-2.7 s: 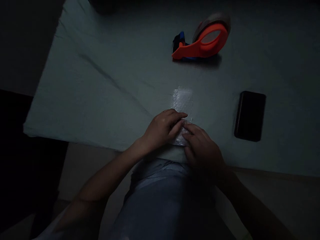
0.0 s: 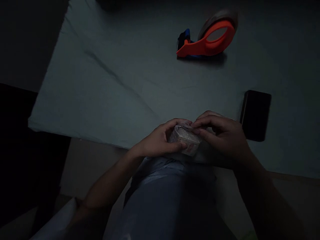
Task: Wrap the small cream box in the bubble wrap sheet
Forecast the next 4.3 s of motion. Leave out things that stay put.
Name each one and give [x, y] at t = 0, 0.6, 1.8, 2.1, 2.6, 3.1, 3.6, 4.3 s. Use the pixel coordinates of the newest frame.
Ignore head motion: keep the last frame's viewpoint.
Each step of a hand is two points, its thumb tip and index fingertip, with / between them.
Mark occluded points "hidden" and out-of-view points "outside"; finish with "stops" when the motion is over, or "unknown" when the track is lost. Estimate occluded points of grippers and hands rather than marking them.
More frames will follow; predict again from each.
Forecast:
small cream box with red logo: [187, 140] [184, 142] [175, 118] [183, 125] [181, 141] [184, 135] [181, 126] [179, 125]
clear bubble wrap sheet: [185, 137] [183, 140] [176, 117] [183, 124] [181, 142] [188, 129] [183, 115] [183, 113]
left hand: [188, 146]/[193, 126] [186, 137]/[187, 131] [183, 126]/[171, 101] [188, 133]/[187, 109] [185, 139]/[190, 124] [181, 142]/[188, 109] [183, 132]/[182, 114] [163, 127]/[178, 117]
right hand: [194, 129]/[192, 128] [195, 144]/[186, 137] [206, 136]/[199, 135] [194, 129]/[189, 118] [193, 137]/[187, 137] [208, 118]/[205, 119] [189, 124]/[190, 118] [204, 134]/[199, 117]

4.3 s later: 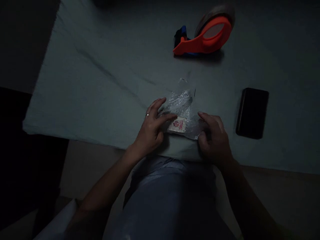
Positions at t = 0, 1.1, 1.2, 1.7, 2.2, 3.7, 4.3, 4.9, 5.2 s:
clear bubble wrap sheet: [181, 112] [182, 106] [181, 106] [176, 110] [177, 115] [177, 111] [179, 112] [182, 103] [183, 99]
left hand: [161, 127]/[176, 116] [164, 91]/[164, 85] [167, 96]/[163, 86] [157, 122]/[163, 121] [178, 158]/[186, 149] [186, 159]/[196, 149] [171, 151]/[178, 142] [178, 120]/[173, 121] [179, 120]/[174, 121]
right hand: [202, 133]/[197, 116] [199, 102]/[199, 94] [198, 105]/[200, 96] [203, 139]/[203, 145] [198, 143]/[197, 144] [185, 129]/[183, 129] [189, 156]/[190, 143] [199, 122]/[199, 125] [183, 132]/[181, 127]

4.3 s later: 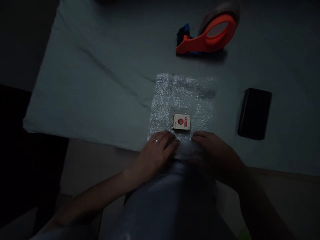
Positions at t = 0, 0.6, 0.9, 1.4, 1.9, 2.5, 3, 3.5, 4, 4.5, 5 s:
clear bubble wrap sheet: [182, 112] [184, 103] [186, 99] [184, 102] [185, 101] [188, 102] [194, 102] [193, 105] [183, 102] stops
left hand: [173, 151]/[179, 142] [181, 121]/[175, 122] [181, 120]/[176, 121] [158, 119]/[152, 120] [160, 119]/[156, 120] [175, 113]/[179, 105] [177, 123]/[180, 121] [180, 128]/[185, 124] [181, 130]/[184, 126] [183, 114]/[189, 102] [184, 105]/[188, 107]
right hand: [191, 157]/[192, 143] [202, 122]/[202, 125] [185, 132]/[183, 127] [185, 131]/[180, 127] [184, 131]/[180, 126] [181, 136]/[178, 119] [184, 135]/[179, 123] [203, 131]/[214, 117] [190, 128]/[195, 108] [187, 135]/[179, 125] [188, 133]/[177, 127]

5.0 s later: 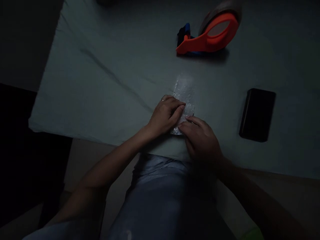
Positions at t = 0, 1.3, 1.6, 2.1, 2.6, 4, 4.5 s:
small cream box with red logo: [182, 127] [191, 127] [192, 129] [186, 142] [183, 144] [182, 127] [179, 142]
clear bubble wrap sheet: [184, 103] [188, 115] [189, 124] [184, 139] [182, 140] [182, 125] [179, 142]
left hand: [183, 106]/[188, 108] [186, 107]/[186, 106] [194, 137]/[193, 121] [189, 140]/[191, 129] [185, 126]/[189, 131] [189, 137]/[182, 107] [179, 145]/[189, 121]
right hand: [188, 134]/[176, 128] [191, 137]/[187, 117] [190, 137]/[192, 119] [193, 126]/[191, 128] [193, 144]/[182, 139] [200, 127]/[199, 111] [192, 140]/[184, 135]

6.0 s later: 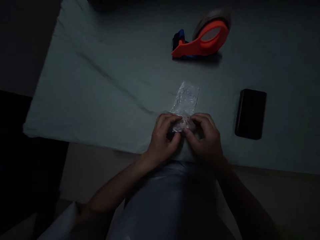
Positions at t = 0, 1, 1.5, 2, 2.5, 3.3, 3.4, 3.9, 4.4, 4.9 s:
small cream box with red logo: [182, 125] [181, 125] [181, 125] [181, 125] [181, 125] [222, 120] [222, 125] [220, 119] [180, 121] [182, 120]
clear bubble wrap sheet: [185, 107] [184, 114] [186, 110] [178, 108] [181, 115] [175, 114] [175, 114] [175, 114] [175, 114] [179, 109]
left hand: [180, 130]/[184, 120] [171, 111]/[168, 100] [166, 111]/[162, 99] [158, 118]/[163, 118] [173, 150]/[180, 143] [183, 156]/[194, 147] [182, 155]/[193, 147] [185, 156]/[196, 148] [187, 155]/[196, 146] [173, 140]/[177, 136]
right hand: [187, 128]/[187, 121] [205, 118]/[204, 105] [201, 115]/[205, 102] [206, 131]/[205, 138] [201, 148]/[203, 143] [221, 130]/[230, 121] [223, 134]/[231, 126] [218, 131]/[226, 126] [189, 127]/[186, 125] [192, 148]/[194, 134]

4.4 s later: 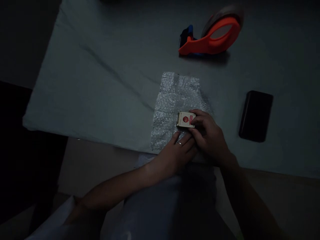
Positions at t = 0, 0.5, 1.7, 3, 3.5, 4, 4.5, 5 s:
small cream box with red logo: [186, 120] [188, 119] [188, 118] [192, 119] [191, 118] [193, 117] [190, 121] [191, 122]
clear bubble wrap sheet: [180, 111] [186, 108] [183, 102] [201, 100] [197, 103] [201, 100] [198, 103] [193, 102]
left hand: [191, 155]/[199, 147] [178, 139]/[182, 135] [161, 116]/[156, 119] [180, 113]/[195, 96] [184, 101]/[202, 92] [186, 127]/[190, 123] [184, 128]/[192, 124] [190, 134]/[193, 128]
right hand: [194, 127]/[192, 124] [198, 149]/[200, 135] [186, 132]/[182, 119] [190, 135]/[187, 122] [190, 134]/[185, 123] [189, 133]/[185, 124] [205, 127]/[216, 114] [195, 131]/[196, 115]

